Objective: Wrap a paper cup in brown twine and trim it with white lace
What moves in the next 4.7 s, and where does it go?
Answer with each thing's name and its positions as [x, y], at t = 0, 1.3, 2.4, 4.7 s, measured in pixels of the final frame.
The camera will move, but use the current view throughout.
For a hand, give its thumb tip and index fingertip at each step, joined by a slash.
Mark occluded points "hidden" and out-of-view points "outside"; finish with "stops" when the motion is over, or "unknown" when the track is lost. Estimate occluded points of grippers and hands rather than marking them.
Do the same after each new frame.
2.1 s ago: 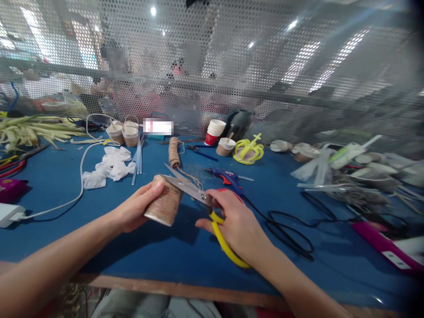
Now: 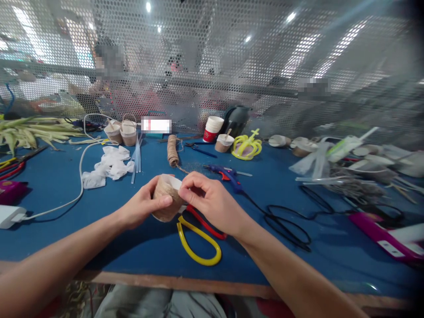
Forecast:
twine-wrapped paper cup: [167, 198] [222, 192] stops
length of brown twine: [184, 170] [196, 183] [180, 168] [165, 174]
left hand: [173, 198]/[176, 181] [193, 194]/[186, 191] [185, 179]/[185, 177] unknown
right hand: [180, 189]/[182, 199] [231, 184]/[228, 189] [183, 152]/[180, 157] [187, 147]/[184, 149]

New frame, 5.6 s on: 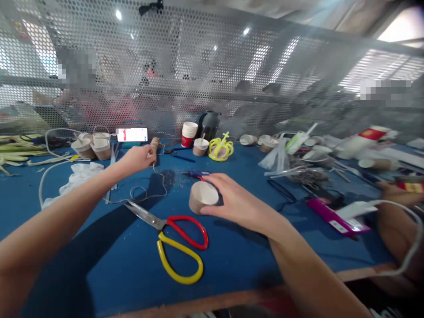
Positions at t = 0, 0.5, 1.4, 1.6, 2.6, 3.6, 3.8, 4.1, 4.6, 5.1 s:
twine-wrapped paper cup: [203, 198] [196, 193] [169, 187] stops
red and yellow scissors: [171, 233] [171, 233] [171, 233] [171, 233] [171, 233] [193, 235] [196, 232] [196, 232] [196, 232] [189, 228]
length of brown twine: [158, 177] [152, 176] [144, 180] stops
white lace strip: hidden hidden hidden [90, 179] [137, 219] [205, 230] [172, 230] [152, 258] stops
blue hot glue gun: [199, 175] [199, 175] [199, 175] [199, 175] [199, 175] [199, 175] [199, 175] [199, 175] [207, 170] [203, 171]
left hand: [154, 158]/[152, 155] [171, 109]/[172, 117] [107, 175]/[108, 174] [100, 187]/[99, 188] [142, 217]/[140, 216] [208, 243]/[209, 233] [189, 265]/[199, 254] [117, 238]/[115, 248] [147, 208]/[147, 204] [158, 202]/[157, 176]
right hand: [202, 206]/[200, 178] [195, 200]/[193, 172] [170, 200]/[169, 183] [164, 226]/[166, 221] [144, 211]/[149, 216] [206, 218]/[211, 219] [174, 215]/[175, 216] [195, 193]/[195, 197] [211, 178]/[213, 174] [200, 244]/[185, 220]

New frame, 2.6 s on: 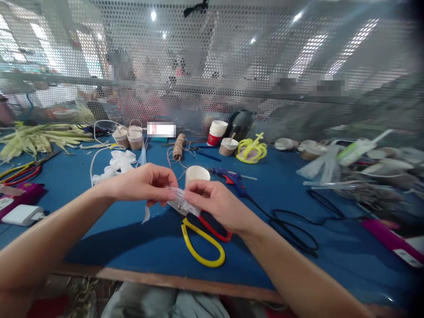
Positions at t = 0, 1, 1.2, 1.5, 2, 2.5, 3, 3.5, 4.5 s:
twine-wrapped paper cup: [197, 177] [197, 177] [197, 177] [197, 177] [197, 177] [197, 177] [174, 168] [175, 186] [177, 184]
red and yellow scissors: [196, 228] [216, 229] [222, 224] [222, 224] [222, 224] [215, 220] [239, 212] [216, 175] [216, 175]
white lace strip: [171, 200] [239, 216] [207, 210] [179, 237] stops
blue hot glue gun: [233, 179] [233, 179] [233, 179] [233, 179] [235, 170] [233, 169] [233, 169] [233, 169] hidden
left hand: [179, 197]/[174, 197] [232, 239]/[234, 231] [212, 253]/[223, 246] [147, 216]/[145, 224] [175, 195]/[174, 193] [185, 192]/[185, 168] [181, 176]/[167, 147] [178, 198]/[170, 163] [152, 160]/[146, 179]
right hand: [181, 192]/[182, 199] [244, 204]/[246, 207] [215, 194]/[213, 198] [223, 190]/[221, 194] [238, 180]/[240, 176] [224, 238]/[210, 213] [249, 223]/[241, 202] [211, 185]/[206, 190] [234, 148]/[202, 156]

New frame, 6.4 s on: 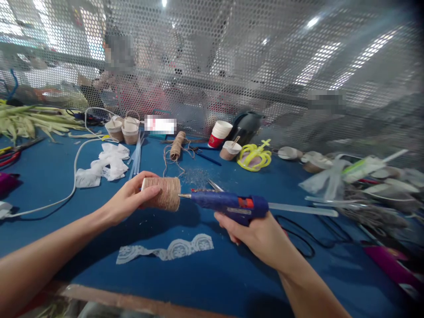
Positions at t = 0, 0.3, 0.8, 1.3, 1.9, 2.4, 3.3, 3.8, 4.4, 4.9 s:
left hand: [161, 185]/[160, 184] [162, 187]/[161, 185] [161, 186]/[160, 185] [159, 187]/[161, 186] [161, 190]/[162, 185] [161, 196]/[162, 185] [160, 192]/[161, 185] [162, 197]/[163, 186] [160, 188]/[160, 184] [162, 197]/[163, 186]
right hand: [215, 212]/[226, 227] [217, 209]/[232, 228] [216, 212]/[228, 229] [216, 214]/[225, 229] [217, 210]/[227, 230] [217, 208]/[232, 231] [216, 213]/[236, 240] [217, 209]/[234, 237] [214, 217]/[233, 240] [217, 209]/[234, 236]

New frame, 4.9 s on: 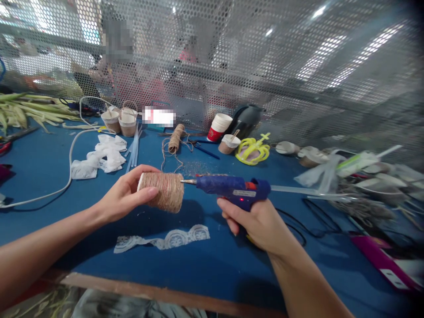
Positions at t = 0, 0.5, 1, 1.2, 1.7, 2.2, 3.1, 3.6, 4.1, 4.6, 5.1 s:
white lace strip: [163, 241] [163, 241] [163, 241] [163, 241] [163, 241] [163, 241] [163, 241] [163, 241] [163, 241] [173, 239] [158, 234]
blue hot glue gun: [236, 189] [239, 192] [237, 189] [235, 191] [232, 197] [235, 195] [235, 178] [233, 169] [227, 170] [228, 176] [228, 176]
left hand: [160, 187]/[161, 177] [159, 188]/[161, 176] [161, 193]/[161, 179] [161, 188]/[161, 178] [157, 179]/[159, 178] [157, 179]/[158, 176] [159, 192]/[157, 171] [164, 200]/[160, 176] [151, 200]/[149, 176] [160, 242]/[154, 246] [165, 238]/[171, 215]
right hand: [215, 200]/[231, 226] [217, 201]/[234, 225] [217, 198]/[232, 224] [215, 201]/[231, 228] [213, 206]/[233, 232] [213, 205]/[231, 231] [217, 186]/[211, 191] [222, 169]/[222, 176] [226, 168]/[229, 168] [191, 255]/[183, 228] [168, 240]/[164, 238]

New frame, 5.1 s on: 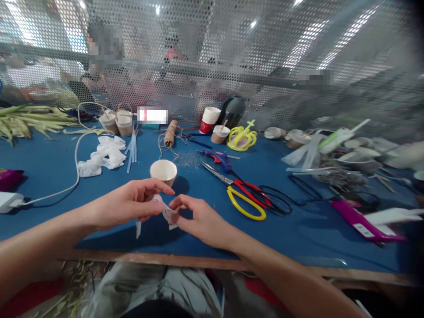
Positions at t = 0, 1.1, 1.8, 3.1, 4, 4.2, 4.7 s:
twine-wrapped paper cup: [164, 174] [164, 174] [164, 174] [164, 174] [163, 175] [165, 176] [176, 190]
white lace strip: [162, 210] [166, 206] [157, 192] [156, 183] [157, 182] [160, 184] [167, 192]
left hand: [168, 208]/[172, 194] [163, 210]/[170, 200] [159, 193]/[152, 199] [154, 180]/[148, 183] [154, 178]/[149, 178] [159, 184]/[159, 172] [171, 198]/[159, 193]
right hand: [171, 216]/[168, 214] [171, 206]/[170, 217] [173, 193]/[174, 197] [177, 180]/[177, 182] [167, 186]/[169, 182] [168, 184]/[172, 184] [179, 188]/[184, 186]

